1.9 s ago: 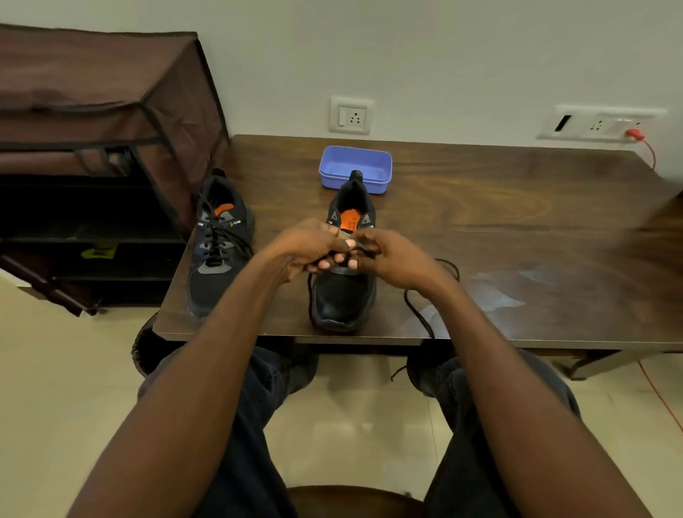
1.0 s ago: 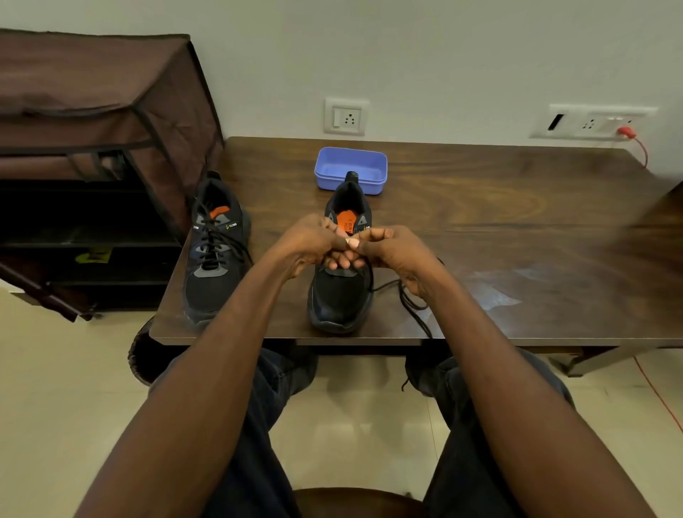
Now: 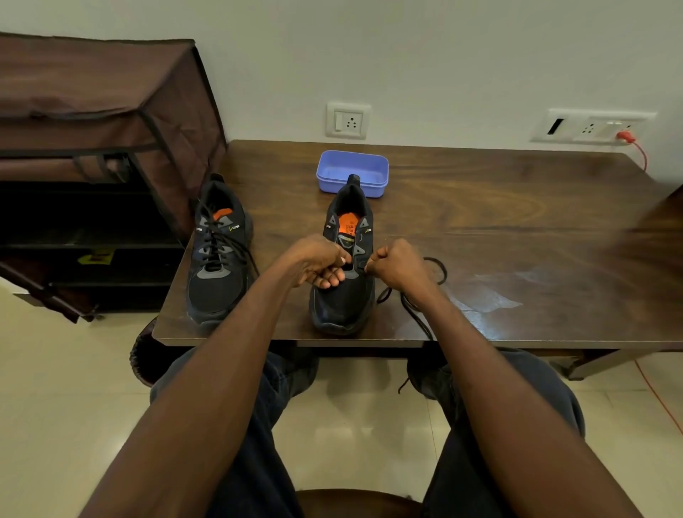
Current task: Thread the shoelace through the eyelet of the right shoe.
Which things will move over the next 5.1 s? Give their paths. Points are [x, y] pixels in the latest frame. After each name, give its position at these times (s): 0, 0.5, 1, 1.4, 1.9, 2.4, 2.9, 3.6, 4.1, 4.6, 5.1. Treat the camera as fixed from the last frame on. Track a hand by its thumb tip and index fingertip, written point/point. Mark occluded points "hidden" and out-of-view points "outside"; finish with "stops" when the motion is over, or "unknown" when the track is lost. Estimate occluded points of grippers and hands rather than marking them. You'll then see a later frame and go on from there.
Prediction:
black shoelace: [406, 297] [425, 280] [387, 288] [385, 289] [381, 283] [395, 304] [393, 311] [348, 356] [357, 349] [347, 348] [355, 336]
left hand: [338, 258]/[349, 261] [337, 263]/[350, 263] [346, 265]/[350, 267] [342, 269]/[339, 280] [322, 411]/[302, 421] [359, 270]/[346, 275] [345, 274]/[342, 280] [353, 333]/[338, 345] [350, 295]/[342, 301] [355, 346]/[333, 356] [344, 279]/[337, 277]
right hand: [371, 267]/[372, 275] [365, 262]/[369, 272] [360, 263]/[362, 265] [348, 248]/[358, 250] [350, 243]/[359, 248] [409, 303]/[414, 306] [346, 239]/[358, 256] [347, 240]/[360, 249] [346, 238]/[363, 249] [344, 238]/[361, 246] [346, 246]/[358, 248]

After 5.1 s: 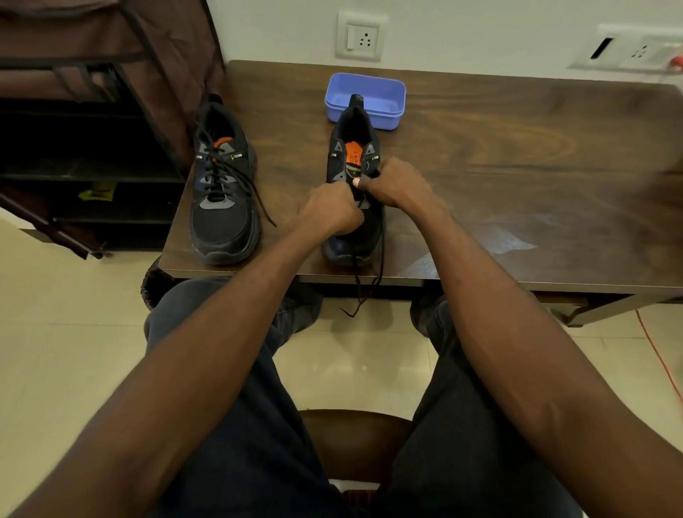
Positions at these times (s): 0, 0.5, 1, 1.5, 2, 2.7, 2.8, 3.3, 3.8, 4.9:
black shoelace: [363, 272] [322, 267] [316, 211] [311, 209] [338, 202] [374, 184] [380, 188] [389, 223] [397, 236] [391, 237]
left hand: [354, 213]/[346, 212] [346, 205]/[347, 208] [338, 195]/[337, 205] [330, 195]/[331, 206] [337, 193]/[338, 203] [322, 180]/[330, 183] [317, 178]/[328, 179] [346, 170]/[343, 175] [324, 189]/[330, 191] [331, 197]/[332, 193]
right hand: [356, 179]/[368, 182] [357, 178]/[367, 181] [343, 209]/[334, 205] [344, 205]/[335, 176] [348, 203]/[338, 178] [390, 181]/[386, 195] [402, 188]/[399, 197] [353, 173]/[347, 170] [360, 191]/[350, 198] [352, 203]/[345, 198]

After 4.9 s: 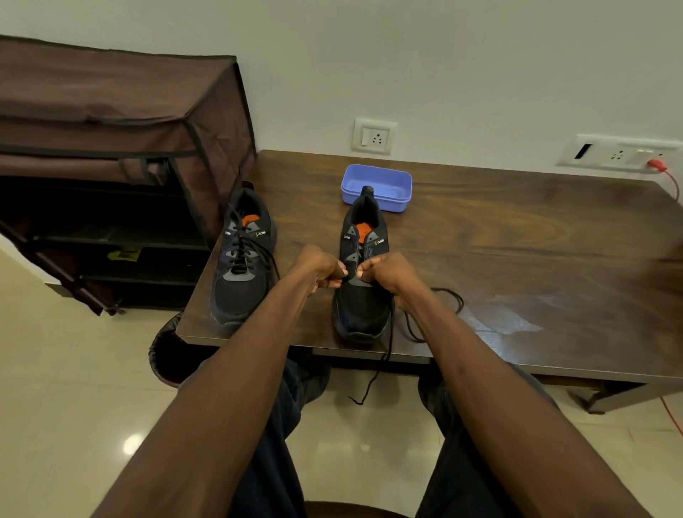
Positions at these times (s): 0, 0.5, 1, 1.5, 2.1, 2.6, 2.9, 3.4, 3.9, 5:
black shoelace: [400, 315] [400, 314] [400, 309] [385, 303] [386, 313] [385, 295] [379, 299] [339, 323] [339, 316] [397, 313]
left hand: [344, 274]/[345, 271] [340, 275]/[344, 273] [350, 268]/[344, 277] [314, 366]/[306, 374] [337, 314]/[329, 321] [351, 265]/[339, 276] [353, 286]/[346, 291] [348, 292]/[328, 299] [336, 295]/[338, 301] [364, 295]/[348, 288]
right hand: [364, 281]/[358, 276] [360, 278]/[365, 270] [367, 252]/[378, 257] [366, 251]/[382, 260] [369, 251]/[387, 255] [368, 252]/[384, 260] [370, 251]/[386, 259] [369, 251]/[383, 259] [369, 249]/[384, 261] [395, 283]/[395, 288]

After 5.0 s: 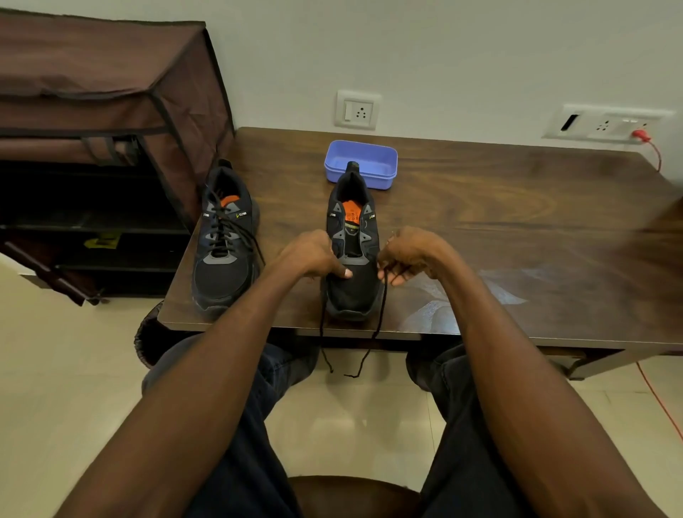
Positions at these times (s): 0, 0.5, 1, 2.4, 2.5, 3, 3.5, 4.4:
black shoelace: [382, 290] [376, 233] [345, 257] [364, 261] [363, 261] [380, 286] [381, 287] [342, 257]
left hand: [349, 274]/[333, 267] [343, 228]/[346, 235] [335, 241]/[337, 239] [342, 238]/[340, 240] [340, 237]/[338, 238] [328, 243]/[330, 244] [326, 246]/[331, 246] [334, 235]/[331, 239]
right hand: [380, 260]/[380, 265] [391, 232]/[389, 231] [356, 246]/[352, 249] [349, 245]/[343, 241] [350, 244]/[342, 240] [355, 242]/[351, 252] [353, 247]/[347, 245] [355, 231]/[351, 219]

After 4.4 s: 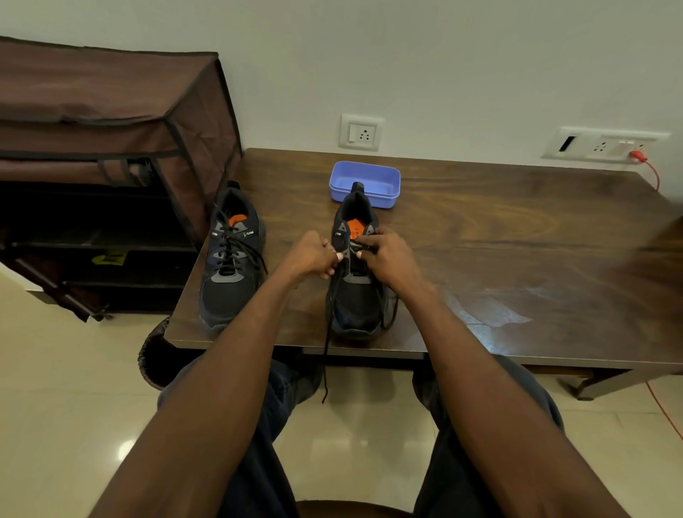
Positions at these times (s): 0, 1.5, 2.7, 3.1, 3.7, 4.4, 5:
black shoelace: [347, 276] [333, 289] [322, 269] [317, 303] [337, 257] [322, 250] [324, 244]
left hand: [339, 254]/[337, 258] [345, 257]/[343, 262] [298, 249]/[292, 249] [335, 292]/[332, 296] [322, 257]/[325, 261] [286, 247]/[277, 247] [309, 233]/[309, 237]
right hand: [360, 250]/[356, 238] [370, 243]/[361, 236] [368, 244]/[361, 235] [369, 248]/[367, 224] [367, 243]/[363, 237] [411, 223]/[412, 221] [393, 238]/[387, 237]

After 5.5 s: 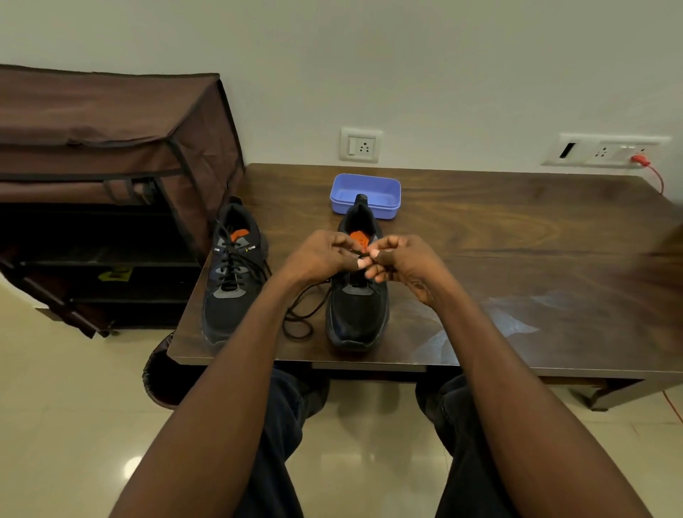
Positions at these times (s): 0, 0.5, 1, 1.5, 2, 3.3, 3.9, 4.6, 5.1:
black shoelace: [318, 299] [317, 304] [287, 272] [294, 273] [291, 273] [414, 270] [420, 264] [426, 261] [468, 296]
left hand: [363, 265]/[365, 253] [366, 252]/[369, 255] [356, 267]/[357, 264] [365, 271]/[366, 277] [370, 278]/[354, 263] [356, 258]/[355, 230] stops
right hand: [372, 255]/[366, 253] [371, 251]/[366, 262] [381, 277]/[381, 279] [376, 279]/[375, 281] [376, 280]/[376, 282] [487, 254]/[493, 254] [478, 250]/[475, 255] [470, 251]/[467, 257] [384, 273]/[384, 277]

